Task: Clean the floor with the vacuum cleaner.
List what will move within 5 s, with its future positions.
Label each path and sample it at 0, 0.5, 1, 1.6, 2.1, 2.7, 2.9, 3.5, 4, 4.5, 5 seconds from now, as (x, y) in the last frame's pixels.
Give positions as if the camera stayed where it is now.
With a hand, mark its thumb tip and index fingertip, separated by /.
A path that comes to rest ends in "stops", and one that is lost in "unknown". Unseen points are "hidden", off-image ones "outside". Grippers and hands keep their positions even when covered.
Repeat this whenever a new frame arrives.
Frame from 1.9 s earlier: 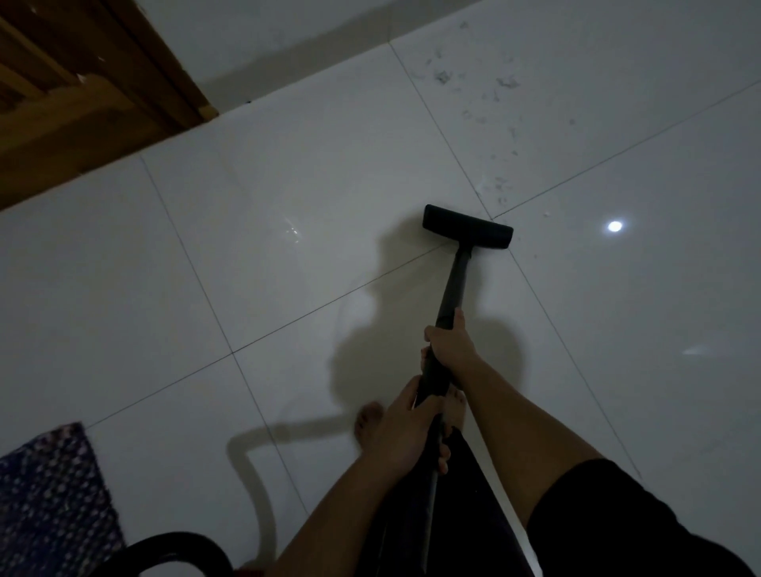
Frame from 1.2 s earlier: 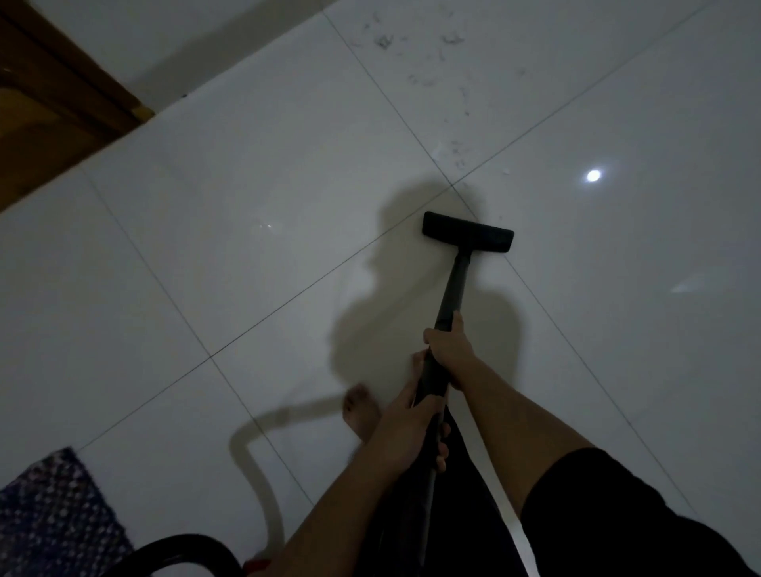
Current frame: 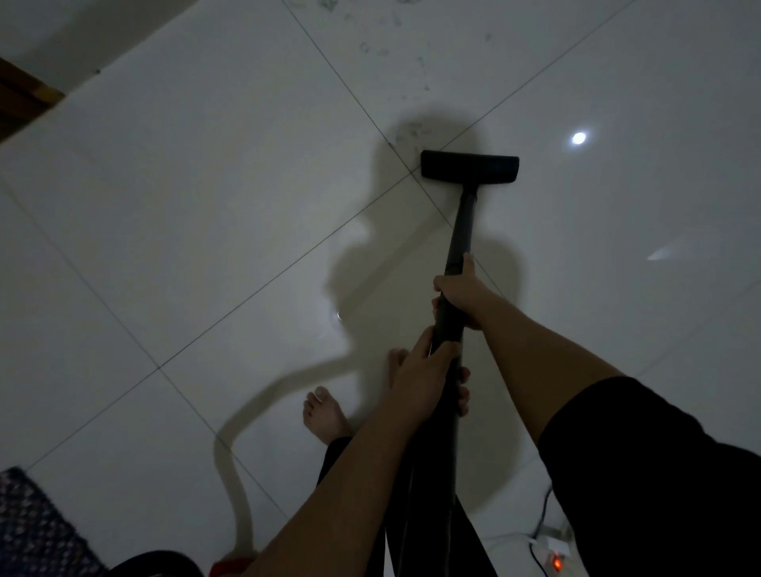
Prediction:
black vacuum wand with hose and floor head: (454, 269) (443, 279) (381, 293) (365, 255) (421, 210) (460, 151) (468, 126) (449, 81) (464, 136) (415, 222) (312, 291)
left hand: (459, 347)/(461, 324) (441, 358)/(446, 339) (381, 378)/(388, 360) (363, 335)/(369, 309) (440, 282)/(441, 258) (480, 206)/(484, 189) (486, 176)/(490, 162) (458, 124)/(462, 110) (496, 185)/(496, 171) (434, 293)/(437, 272) (310, 380)/(316, 352)
right hand: (435, 290)/(465, 255) (423, 299)/(456, 264) (368, 311)/(400, 272) (354, 276)/(385, 238) (404, 233)/(428, 197) (440, 180)/(465, 148) (446, 157)/(472, 127) (431, 119)/(459, 89) (444, 169)/(465, 135) (403, 248)/(427, 210) (305, 312)/(334, 271)

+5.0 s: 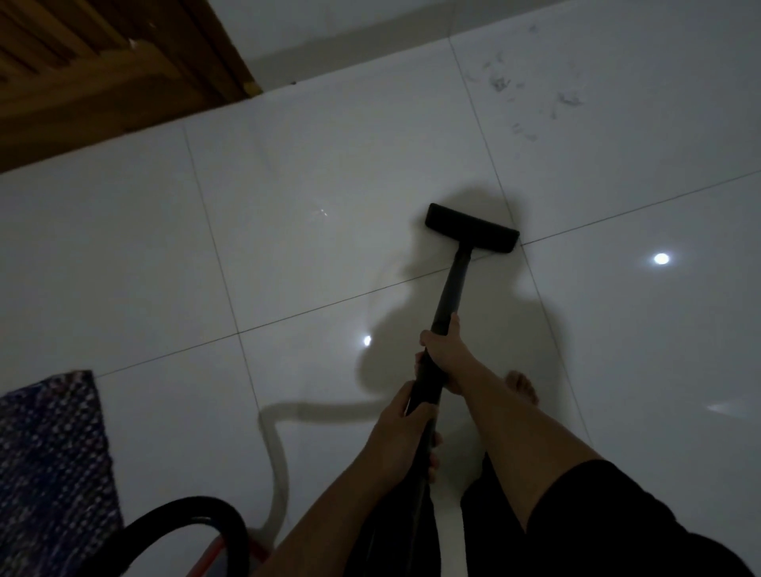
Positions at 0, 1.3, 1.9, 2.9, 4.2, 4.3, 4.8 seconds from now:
black vacuum wand with hose and floor head: (441, 326) (579, 199) (555, 169) (522, 113) (578, 34) (583, 29) (589, 24)
left hand: (436, 406)/(441, 382) (605, 250)/(599, 234) (571, 211)/(565, 202) (552, 137)/(548, 128) (606, 58)/(605, 53) (613, 52)/(612, 49) (622, 42)/(622, 37)
right hand: (420, 340)/(450, 313) (551, 222)/(572, 198) (529, 194)/(553, 173) (503, 145)/(522, 122) (558, 61)/(575, 41) (563, 55)/(580, 35) (569, 54)/(584, 31)

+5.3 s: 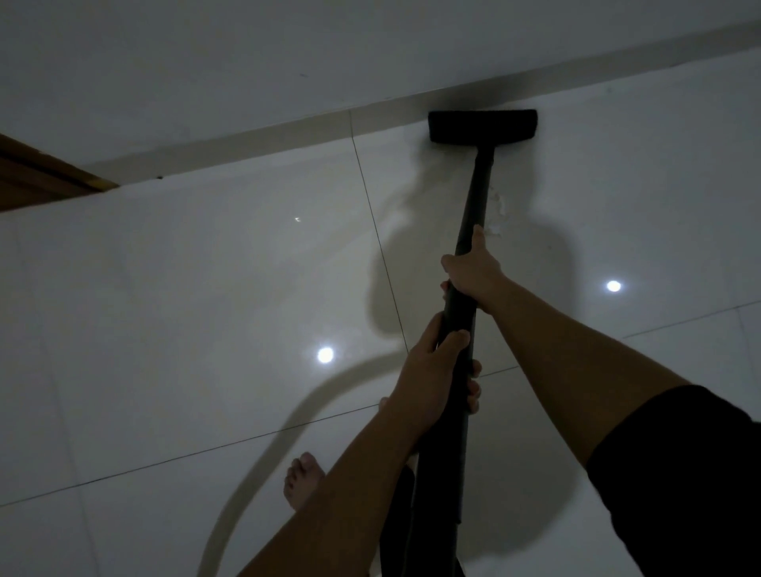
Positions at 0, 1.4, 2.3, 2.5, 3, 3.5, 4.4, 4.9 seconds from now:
black vacuum wand with hose and floor head: (464, 251) (454, 358) (469, 417) (486, 435) (510, 408) (543, 347) (540, 252) (533, 250)
left hand: (471, 335)/(478, 311) (445, 472)/(457, 439) (446, 539)/(462, 513) (470, 558)/(481, 519) (500, 519)/(501, 477) (534, 437)/(536, 403) (545, 325)/(554, 304) (528, 330)/(534, 307)
right hand: (449, 260)/(480, 223) (435, 359)/(479, 323) (444, 410)/(490, 379) (451, 426)/(499, 395) (476, 401)/(521, 376) (512, 347)/(554, 326) (512, 261)/(547, 233) (506, 259)/(542, 234)

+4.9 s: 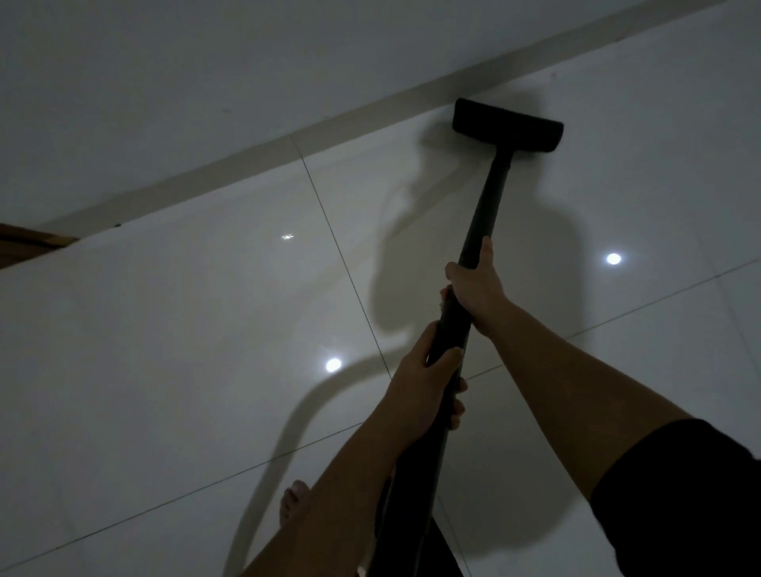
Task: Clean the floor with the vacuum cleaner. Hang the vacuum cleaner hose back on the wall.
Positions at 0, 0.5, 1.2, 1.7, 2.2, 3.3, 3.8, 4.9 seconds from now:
black vacuum wand with hose and floor head: (468, 262) (442, 351) (325, 415) (260, 451) (239, 457) outside outside outside
left hand: (461, 350)/(468, 324) (417, 452)/(427, 425) (283, 489)/(288, 444) (243, 493)/(242, 438) (222, 477)/(224, 454) unknown
right hand: (449, 270)/(486, 239) (415, 357)/(460, 323) (348, 380)/(364, 355) (272, 466)/(264, 408) (257, 458)/(243, 423) outside outside outside

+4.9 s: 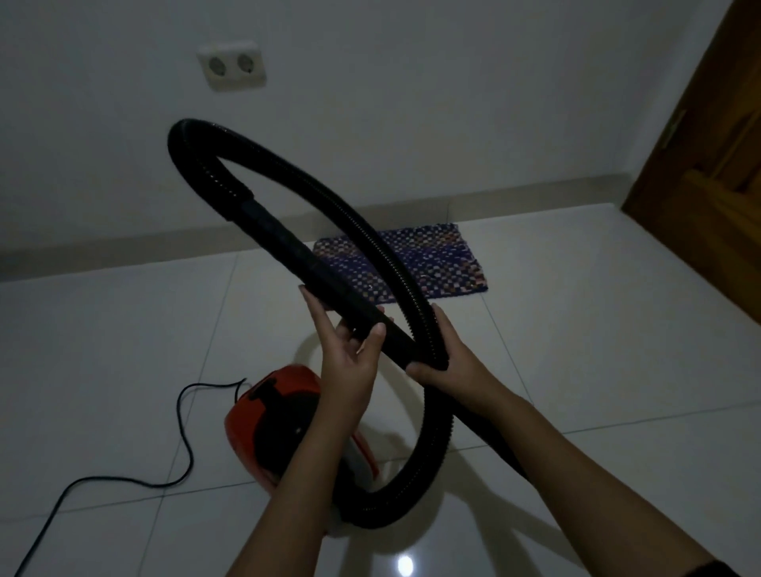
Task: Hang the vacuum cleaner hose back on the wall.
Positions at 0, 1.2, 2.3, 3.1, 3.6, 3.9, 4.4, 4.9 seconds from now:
black vacuum wand with hose and floor head: (398, 345) (383, 233) (366, 257) (373, 264) (394, 265) (402, 265) (446, 90) outside
red and black vacuum canister: (295, 438) (306, 403) (319, 407) (333, 412) (323, 402) (330, 403) (364, 340) (307, 146)
left hand: (378, 326)/(305, 281) (279, 362)/(265, 373) (252, 379)/(256, 386) (266, 382)/(263, 386) (332, 381)/(336, 355) (348, 375)/(354, 355) (374, 275)/(370, 270) (327, 104)/(330, 106)
right hand: (396, 364)/(415, 301) (384, 276)/(396, 209) (366, 281)/(369, 220) (375, 292)/(375, 225) (394, 293)/(400, 225) (398, 292)/(405, 224) (427, 140)/(458, 58) outside

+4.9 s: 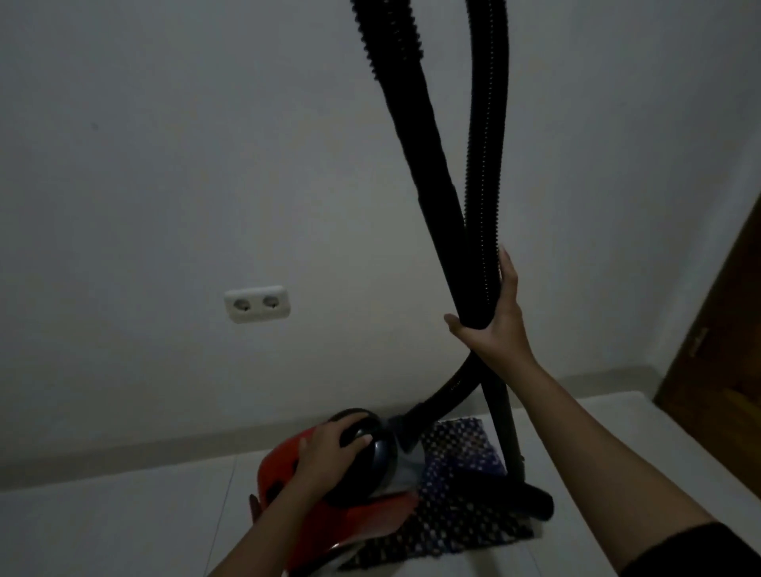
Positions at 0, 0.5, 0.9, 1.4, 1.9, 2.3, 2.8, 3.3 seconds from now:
black vacuum wand with hose and floor head: (473, 292) (435, 284) (421, 318) (440, 347) (430, 346) (427, 355) stops
red and black vacuum canister: (342, 485) (346, 445) (353, 454) (359, 463) (376, 471) stops
left hand: (368, 436)/(367, 413) (358, 401)/(356, 394) (362, 423)/(361, 414) (372, 430)/(371, 420) (413, 318)/(408, 299) (419, 328)/(408, 304) (422, 330)/(409, 305) (407, 352)/(394, 325)
right hand: (446, 314)/(499, 245) (422, 307)/(449, 266) (408, 339)/(435, 307) (424, 356)/(456, 329) (430, 370)/(439, 349) (425, 379)/(435, 358) (422, 377)/(435, 359) (440, 390)/(458, 363)

